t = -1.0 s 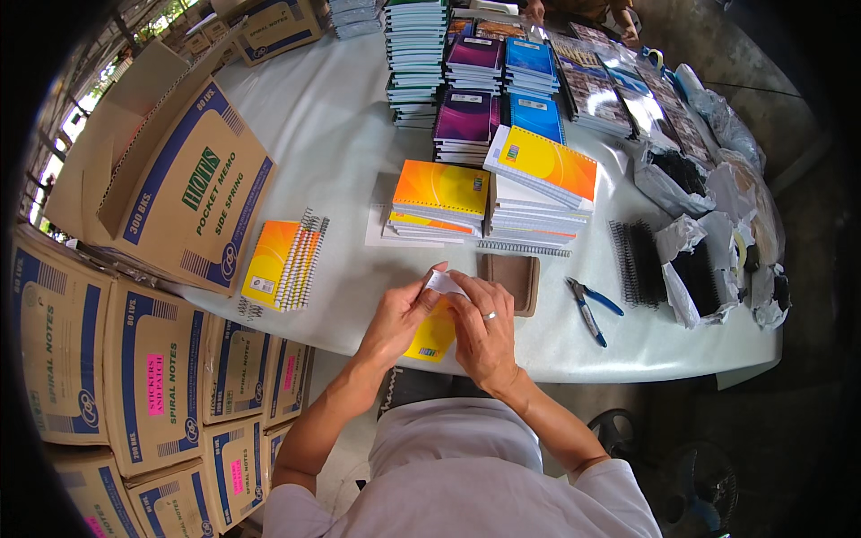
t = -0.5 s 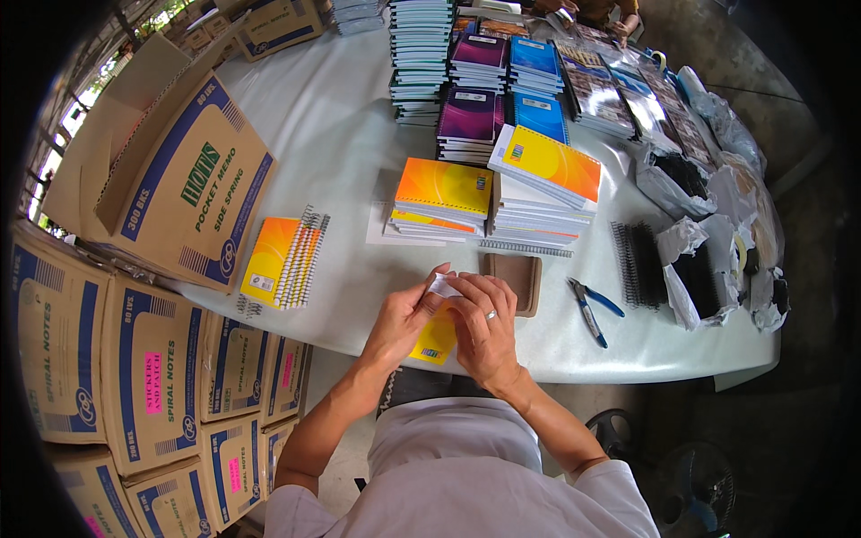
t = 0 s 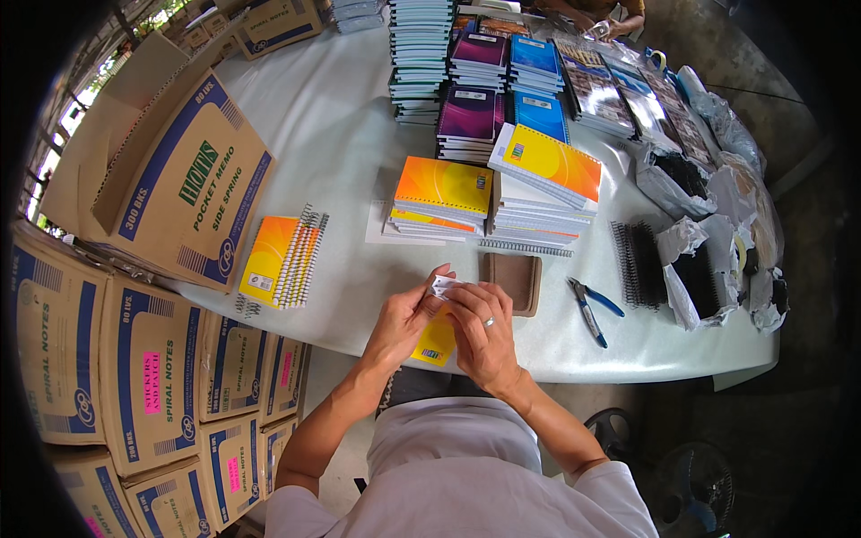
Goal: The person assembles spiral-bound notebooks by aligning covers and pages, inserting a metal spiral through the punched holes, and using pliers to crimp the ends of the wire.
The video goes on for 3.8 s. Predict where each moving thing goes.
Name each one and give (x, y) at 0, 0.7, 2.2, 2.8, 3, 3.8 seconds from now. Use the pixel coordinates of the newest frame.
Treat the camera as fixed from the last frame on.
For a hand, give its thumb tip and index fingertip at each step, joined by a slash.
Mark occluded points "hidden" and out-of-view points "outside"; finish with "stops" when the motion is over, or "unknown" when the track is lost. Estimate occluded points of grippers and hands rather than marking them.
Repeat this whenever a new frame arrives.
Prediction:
yellow-orange unbound pocket notebook: (437, 324) (445, 321) (418, 314) (418, 312) (421, 308) (423, 303)
left hand: (442, 294)/(447, 268) (448, 311)/(452, 264) (452, 319)/(456, 278) (404, 312)/(378, 242) (405, 312)/(364, 248) (400, 312)/(394, 251)
right hand: (456, 324)/(450, 300) (483, 320)/(465, 310) (482, 326)/(469, 286) (459, 311)/(455, 302) (454, 312)/(453, 298) (452, 305)/(454, 296)

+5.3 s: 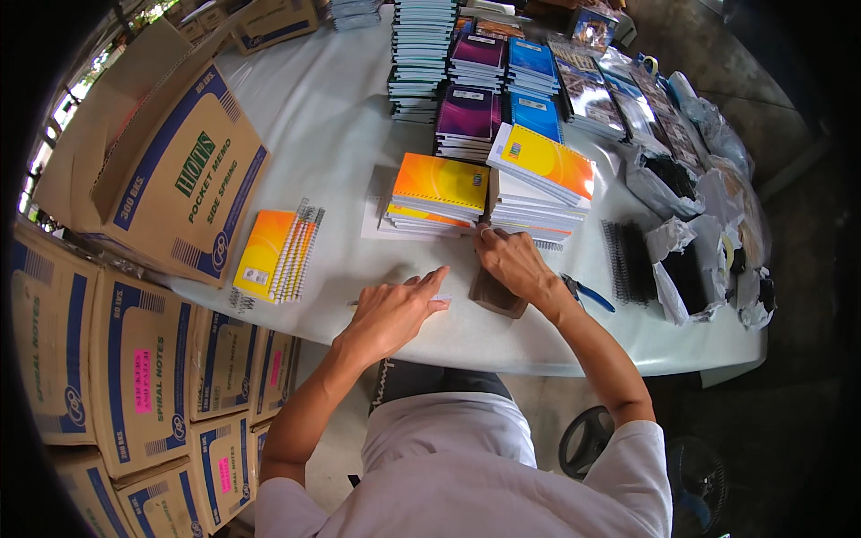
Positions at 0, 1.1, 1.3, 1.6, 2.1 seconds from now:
metal spiral coil: (519, 241) (509, 245) (501, 259) (498, 286) (498, 285)
right hand: (491, 255)/(486, 248) (483, 260)/(470, 243) (486, 278)/(468, 257) (472, 298)/(462, 286) (469, 301)/(455, 288)

